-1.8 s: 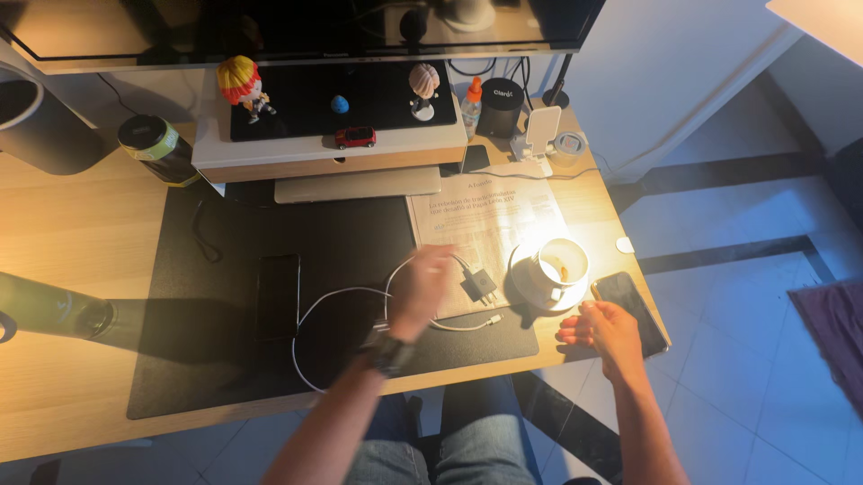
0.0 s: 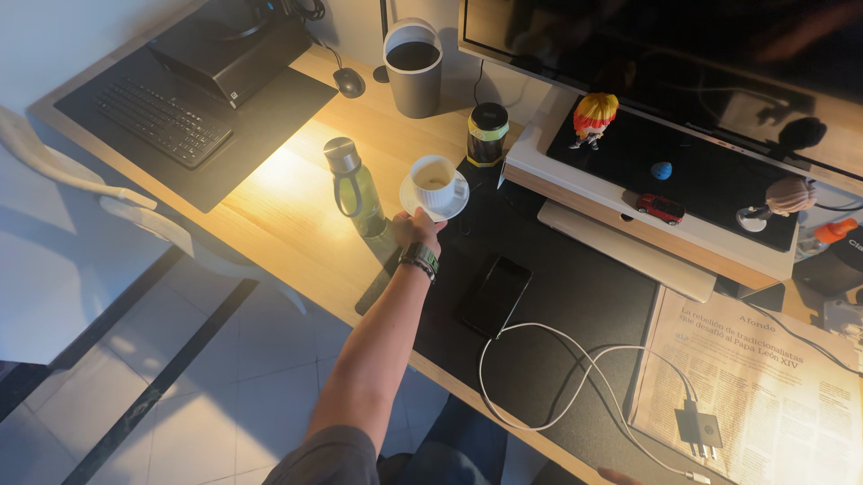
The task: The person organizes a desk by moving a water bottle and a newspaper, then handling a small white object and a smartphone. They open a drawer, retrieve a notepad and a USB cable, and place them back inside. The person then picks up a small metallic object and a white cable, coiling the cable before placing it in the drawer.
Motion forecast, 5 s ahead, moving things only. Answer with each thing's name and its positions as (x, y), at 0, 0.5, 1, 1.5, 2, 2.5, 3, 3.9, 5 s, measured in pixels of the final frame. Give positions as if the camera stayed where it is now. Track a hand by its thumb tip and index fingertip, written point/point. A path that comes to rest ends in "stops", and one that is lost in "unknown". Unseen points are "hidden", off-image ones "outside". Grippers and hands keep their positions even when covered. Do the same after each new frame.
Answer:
white cup with saucer: (434, 187) (415, 165) (407, 156) stops
folded newspaper: (748, 391) (748, 391) (748, 391) (748, 391) (748, 391) (748, 391) (748, 391) (748, 391) (790, 423)
left hand: (420, 207)/(413, 207) (410, 186)/(402, 191) (413, 184)/(411, 183) (367, 236)/(315, 218) (371, 212)/(336, 191) (474, 274)/(448, 239) (766, 450)/(779, 397) outside outside/(786, 476)

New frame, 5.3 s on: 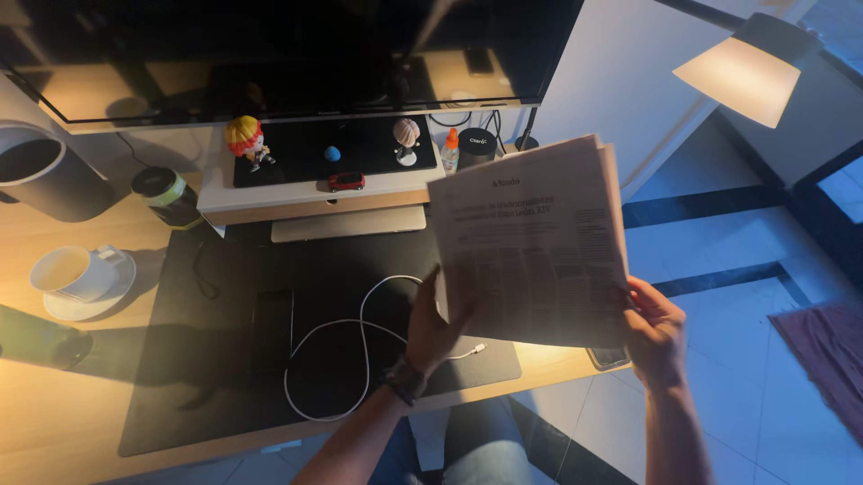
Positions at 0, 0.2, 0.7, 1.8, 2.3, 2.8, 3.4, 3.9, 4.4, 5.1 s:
folded newspaper: (531, 247) (505, 264) (432, 290) (454, 326) (418, 299) (136, 444) (8, 446) (40, 434) stops
round white wireless charging pad: hidden hidden (516, 252) (516, 252) (516, 252) (516, 252) (516, 252) (516, 252) (530, 248) (542, 248)
thin black charging cable: (521, 208) (521, 208) (521, 208) (521, 208) (521, 208) (521, 208) (521, 208) (521, 208) (521, 208) (541, 212)
left hand: (472, 302)/(439, 268) (437, 281)/(443, 269) (375, 313)/(386, 306) (372, 301)/(369, 293) (266, 327)/(322, 302) (148, 466)/(141, 452) (38, 462)/outside (322, 364)/(322, 384) (413, 343)/(411, 342) (381, 327)/(374, 312)
right hand: (620, 298)/(615, 274) (604, 300)/(597, 286) (526, 327)/(516, 301) (535, 316)/(533, 305) (509, 299)/(503, 303) (254, 407)/(252, 388) (303, 427)/(298, 420) (479, 313)/(481, 305) (524, 270)/(538, 226) (485, 222)/(480, 203)

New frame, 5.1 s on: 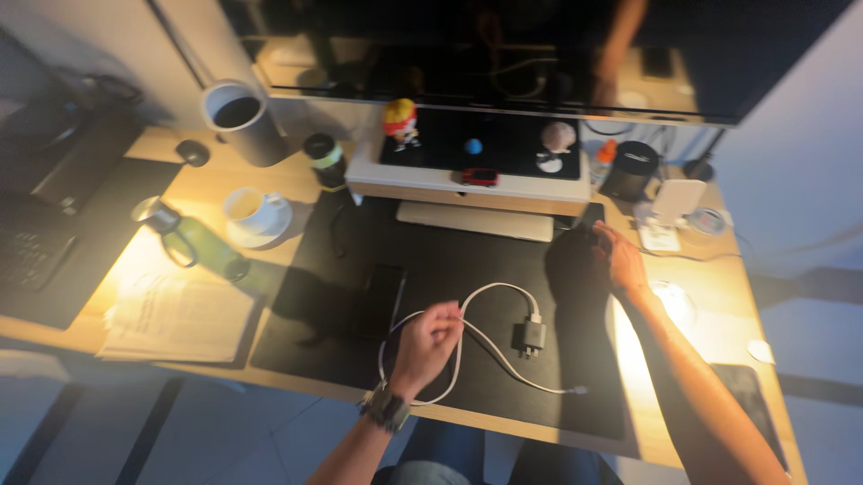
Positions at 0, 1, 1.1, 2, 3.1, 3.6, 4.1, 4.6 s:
round white wireless charging pad: (670, 303) (670, 303) (670, 303) (670, 303) (670, 303) (693, 298) (706, 294) (707, 295)
thin black charging cable: (667, 255) (648, 261) (649, 253) (672, 285) (742, 312) (784, 315) (762, 293) (760, 285)
left hand: (458, 325)/(455, 307) (434, 229)/(436, 223) (436, 230)/(437, 223) (401, 237)/(393, 243) (676, 321)/(695, 316) (710, 329)/(680, 275) (704, 311)/(701, 274) (703, 301)/(703, 278)
right hand: (596, 248)/(596, 226) (571, 275)/(555, 259) (566, 277)/(554, 266) (578, 275)/(568, 268) (640, 369)/(637, 363) (800, 318)/(798, 315) (776, 296)/(772, 296) (770, 287)/(759, 281)

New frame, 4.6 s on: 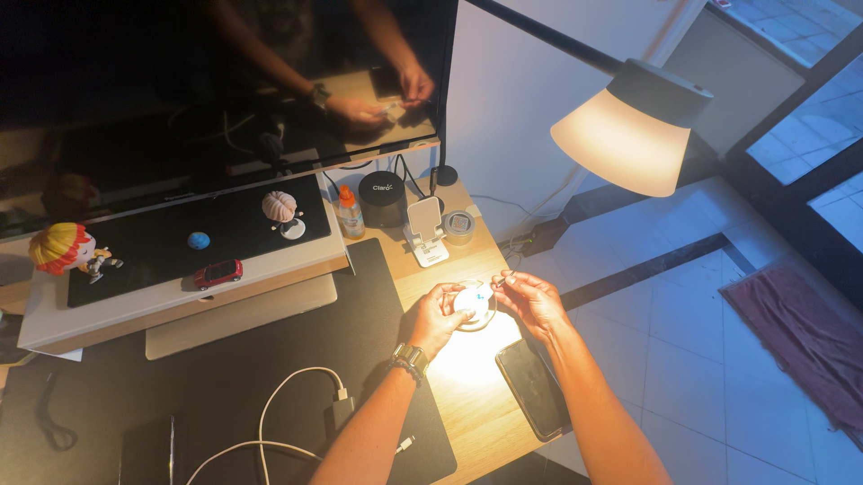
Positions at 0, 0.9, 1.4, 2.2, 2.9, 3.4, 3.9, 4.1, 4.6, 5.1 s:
round white wireless charging pad: (473, 304) (466, 309) (467, 310) (465, 315) (469, 315) (463, 319) (463, 320) (460, 320) (454, 303) (455, 299)
thin black charging cable: (502, 280) (505, 278) (506, 282) (492, 288) (495, 288) (494, 288) (494, 285) (507, 285) (480, 276) (480, 276)
left hand: (472, 313)/(464, 290) (464, 311)/(460, 287) (464, 312)/(459, 287) (469, 310)/(459, 297) (471, 313)/(463, 300) (469, 313)/(458, 302) (467, 310)/(456, 299) (466, 311)/(456, 300) (462, 295)/(453, 287) (462, 290)/(449, 278)
right hand: (510, 278)/(503, 274) (512, 273)/(512, 275) (512, 276)/(514, 278) (489, 281)/(496, 286) (486, 288)/(493, 290) (483, 286)/(491, 290) (517, 276)/(505, 282) (550, 274)/(537, 271) (495, 242)/(504, 219) (455, 243)/(465, 208)

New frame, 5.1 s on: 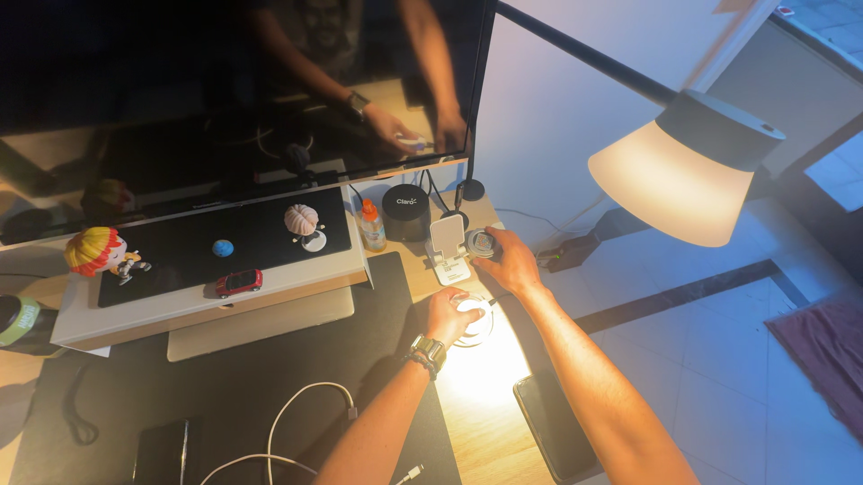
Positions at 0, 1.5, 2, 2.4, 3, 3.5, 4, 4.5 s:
round white wireless charging pad: (472, 321) (467, 321) (464, 321) (463, 321) (464, 320) (454, 326) (455, 334) hidden
white folding phone stand: (449, 248) (449, 248) (449, 248) (449, 248) (448, 250) (466, 291) (458, 305) (452, 283)
left hand: (481, 313)/(468, 298) (475, 314)/(463, 300) (472, 314)/(460, 302) (472, 314)/(460, 302) (476, 313)/(459, 297) (438, 315)/(423, 294) (441, 343)/(416, 288) (449, 321)/(423, 278)
right hand: (477, 264)/(489, 229) (487, 268)/(503, 229) (514, 244)/(513, 226) (489, 237)/(488, 220) (449, 240)/(451, 238) (473, 282)/(472, 277) (488, 312)/(487, 290) (458, 315)/(471, 301)

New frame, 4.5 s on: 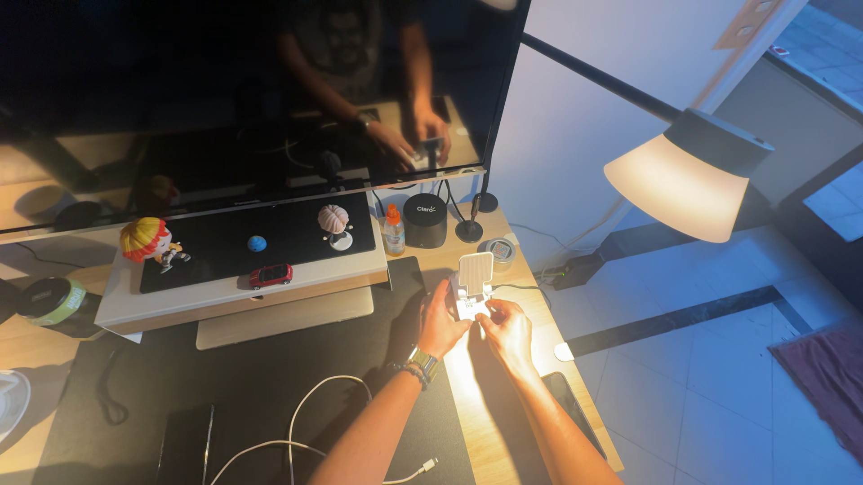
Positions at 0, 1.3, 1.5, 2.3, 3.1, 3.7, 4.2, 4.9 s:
small clear bottle with orange cap: (392, 230) (388, 230) (384, 227) (394, 248) (415, 240) outside outside hidden
left hand: (471, 321)/(446, 279) (386, 370)/(383, 353) (352, 390)/(351, 373) (328, 413)/(328, 395) (309, 429)/(306, 409) outside outside outside
right hand: (480, 316)/(491, 303) (388, 244)/(399, 215) (373, 233)/(382, 215) (394, 263)/(400, 230) (387, 265)/(405, 230) outside/(242, 468) outside (397, 403)/(391, 375)

